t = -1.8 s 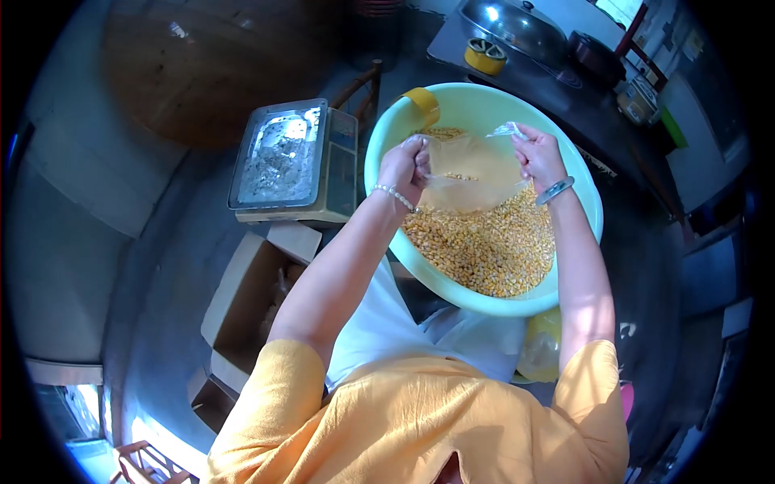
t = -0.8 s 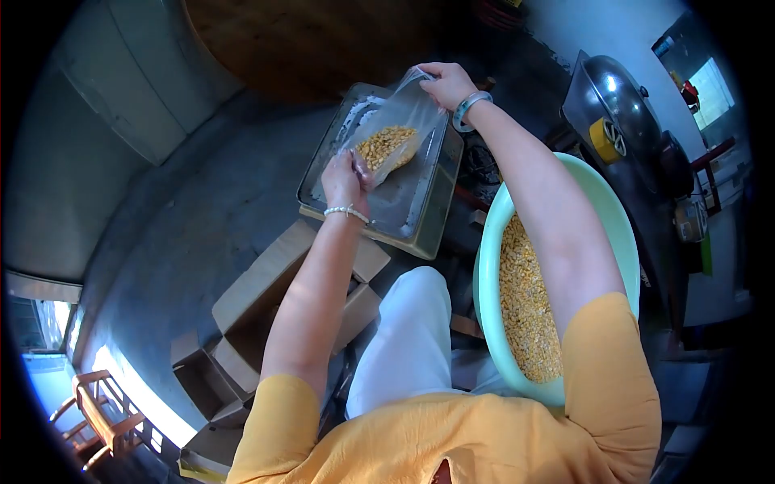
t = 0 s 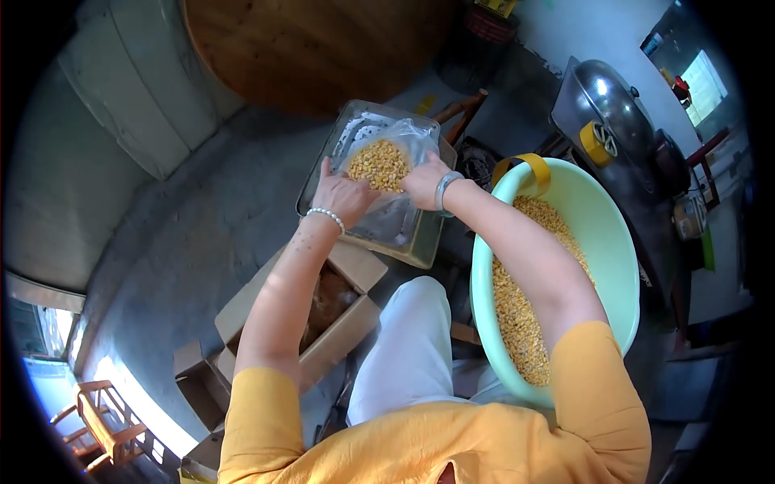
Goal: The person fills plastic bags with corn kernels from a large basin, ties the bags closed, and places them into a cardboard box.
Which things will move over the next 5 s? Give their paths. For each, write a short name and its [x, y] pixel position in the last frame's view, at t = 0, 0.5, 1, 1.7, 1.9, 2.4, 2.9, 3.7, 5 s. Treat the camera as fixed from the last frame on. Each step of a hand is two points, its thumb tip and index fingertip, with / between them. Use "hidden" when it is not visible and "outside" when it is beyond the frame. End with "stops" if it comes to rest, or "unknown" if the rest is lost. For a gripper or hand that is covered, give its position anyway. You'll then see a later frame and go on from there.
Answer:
left hand: [373, 191]/[364, 190] [412, 228]/[406, 210] [550, 309]/[551, 303] [522, 331]/[520, 318] [520, 332]/[518, 319] [520, 331]/[518, 321] [526, 328]/[524, 318] [526, 328]/[524, 319] [525, 348]/[524, 345]
right hand: [422, 190]/[416, 190] [420, 145]/[411, 135] [544, 284]/[535, 276] [528, 317]/[528, 312] [528, 319]/[526, 315] [530, 320]/[526, 313] [537, 319]/[532, 310] [536, 320]/[530, 310] [523, 323]/[519, 319]

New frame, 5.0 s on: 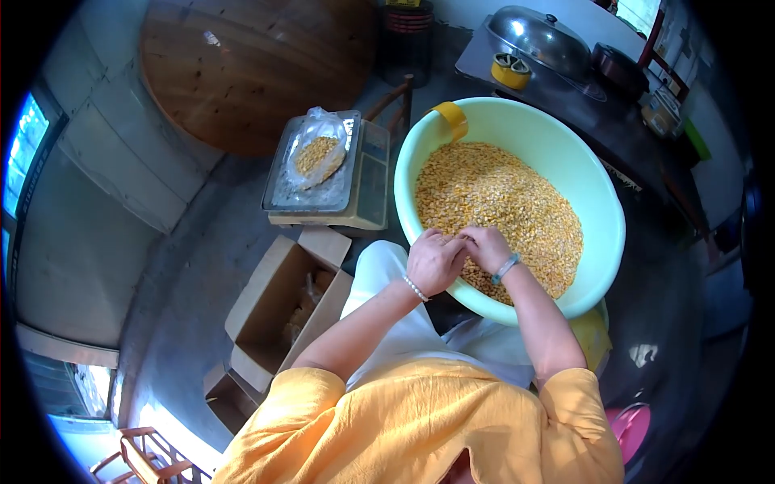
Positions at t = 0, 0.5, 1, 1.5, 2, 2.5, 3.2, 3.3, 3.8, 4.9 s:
left hand: [462, 255]/[460, 252] [448, 281]/[456, 263] [439, 283]/[450, 264] [436, 282]/[449, 263] [444, 292]/[451, 263] [426, 279]/[454, 261] [445, 295]/[453, 258] [446, 294]/[452, 258] [450, 293]/[454, 261] [334, 195]/[324, 190]
right hand: [465, 240]/[461, 238] [454, 246]/[450, 242] [448, 251]/[440, 248] [445, 257]/[439, 250] [461, 232]/[460, 228] [473, 225]/[470, 225] [461, 229]/[461, 229] [457, 229]/[458, 229] [454, 234]/[452, 232] [358, 136]/[357, 120]

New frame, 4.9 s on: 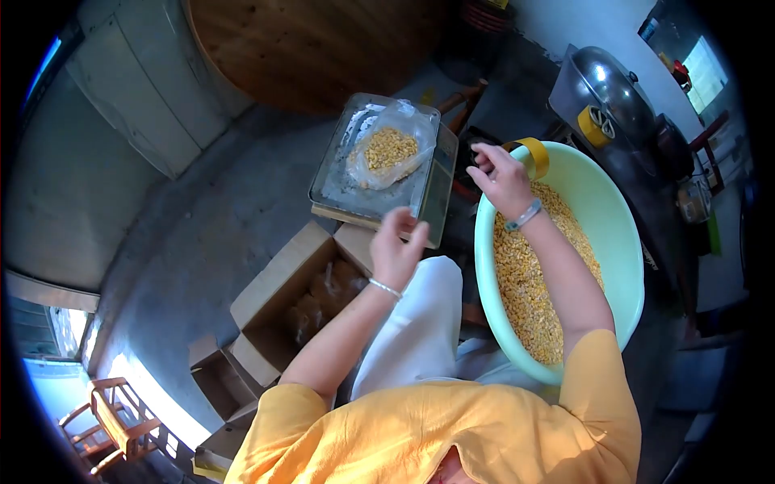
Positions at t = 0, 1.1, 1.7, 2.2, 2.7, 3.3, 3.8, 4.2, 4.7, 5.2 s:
clear plastic bag of corn kernels: [390, 149] [389, 147] [444, 140] [577, 253] [559, 281] [568, 293] [565, 298] [561, 294] [556, 292] [555, 293]
left hand: [427, 230]/[411, 216] [346, 153]/[349, 157] [403, 90]/[409, 91] [581, 199]/[577, 202] [556, 261]/[555, 260] [583, 276]/[577, 278] [588, 289]/[598, 263] [600, 274]/[595, 266] [593, 271]/[595, 266] [602, 285]/[607, 280]
right hand: [473, 170]/[475, 150] [408, 92]/[405, 99] [503, 79]/[491, 76] [632, 228]/[627, 220] [594, 278]/[596, 258] [603, 296]/[604, 274] [599, 285]/[599, 281] [591, 285]/[598, 262] [590, 268]/[582, 270] [579, 283]/[570, 285]

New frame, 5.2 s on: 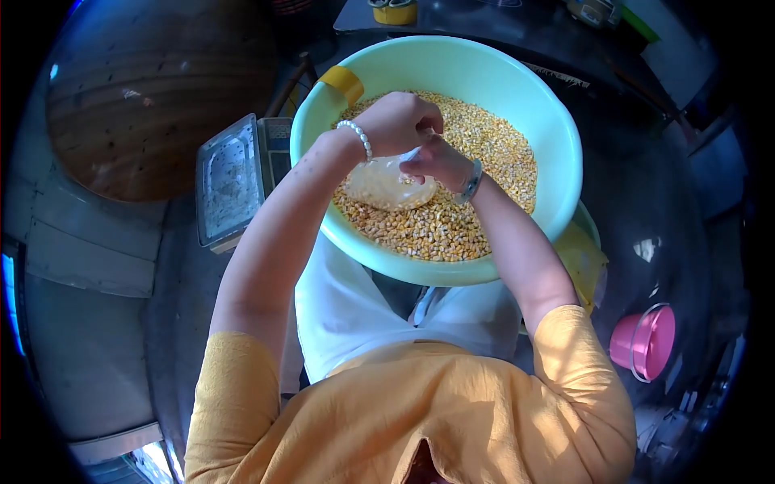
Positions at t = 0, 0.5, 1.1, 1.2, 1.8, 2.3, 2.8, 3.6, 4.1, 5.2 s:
clear plastic bag of corn kernels: [390, 183] [414, 185] [412, 186] [410, 187] [409, 191] [404, 186] [407, 186] [422, 187] [413, 182] [280, 194]
left hand: [428, 134]/[436, 124] [401, 212]/[407, 173] [406, 162]/[407, 146] [402, 162]/[405, 149] [401, 166]/[407, 153] [393, 152]/[396, 153] [371, 166]/[371, 165] [410, 169]/[405, 155] [408, 169]/[410, 159] [265, 143]/[264, 134]
right hand: [401, 153]/[400, 163] [401, 137]/[391, 158] [417, 128]/[402, 153] [414, 139]/[404, 156] [404, 162]/[399, 147] [408, 152]/[403, 146] [439, 160]/[441, 167] [416, 147]/[413, 153] [419, 141]/[417, 147] [470, 107]/[455, 108]

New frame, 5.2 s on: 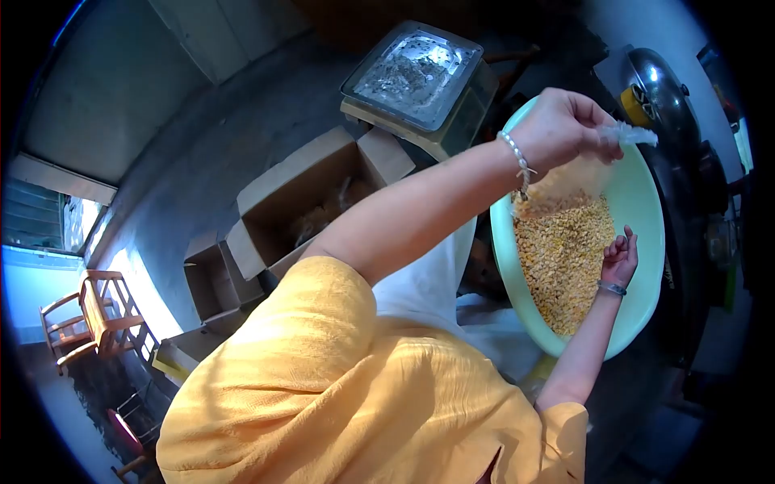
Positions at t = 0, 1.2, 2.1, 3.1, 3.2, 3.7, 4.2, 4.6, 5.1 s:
clear plastic bag of corn kernels: [569, 179] [339, 199] [323, 214] [324, 213] [322, 210] [322, 208] [322, 208] hidden hidden
left hand: [613, 149]/[611, 139] [331, 189]/[333, 188] [319, 209]/[320, 209] [330, 228]/[329, 218] [330, 225]/[329, 217] [332, 223]/[331, 216] [336, 225]/[332, 226] [338, 224]/[333, 224] [420, 166]/[427, 161]
right hand: [635, 236]/[626, 225] [602, 227]/[592, 224] [581, 220]/[572, 220] [568, 208]/[559, 209] [567, 209]/[559, 209] [566, 209]/[558, 209] [570, 216]/[562, 216] [572, 230]/[565, 228] [543, 264]/[536, 262]

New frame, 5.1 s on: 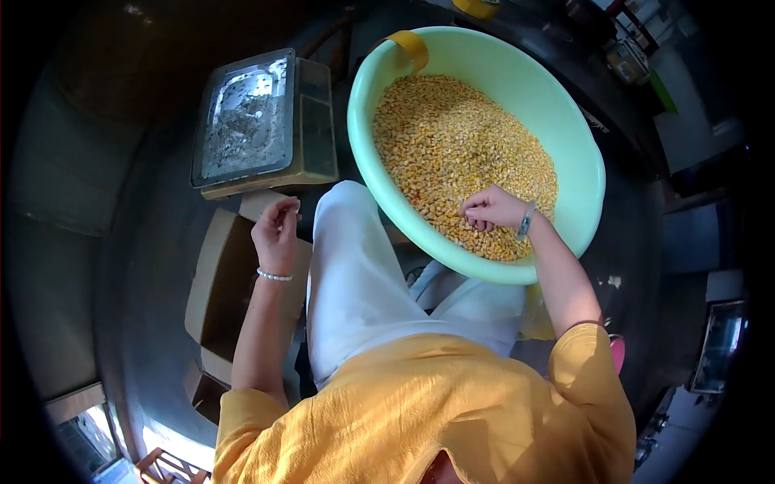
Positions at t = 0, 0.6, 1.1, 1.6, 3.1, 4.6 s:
empty clear plastic bag: hidden hidden hidden [535, 302] [611, 225] [468, 131]
left hand: [293, 213]/[296, 204] [468, 230]/[451, 214] [470, 231]/[459, 206] [465, 225]/[456, 202] [489, 222]/[481, 191] [424, 109]/[415, 105]
right hand: [468, 212]/[461, 214] [496, 188]/[492, 180] [607, 259]/[603, 261] [532, 302]/[540, 302] [645, 196]/[632, 199] [472, 166]/[489, 131]

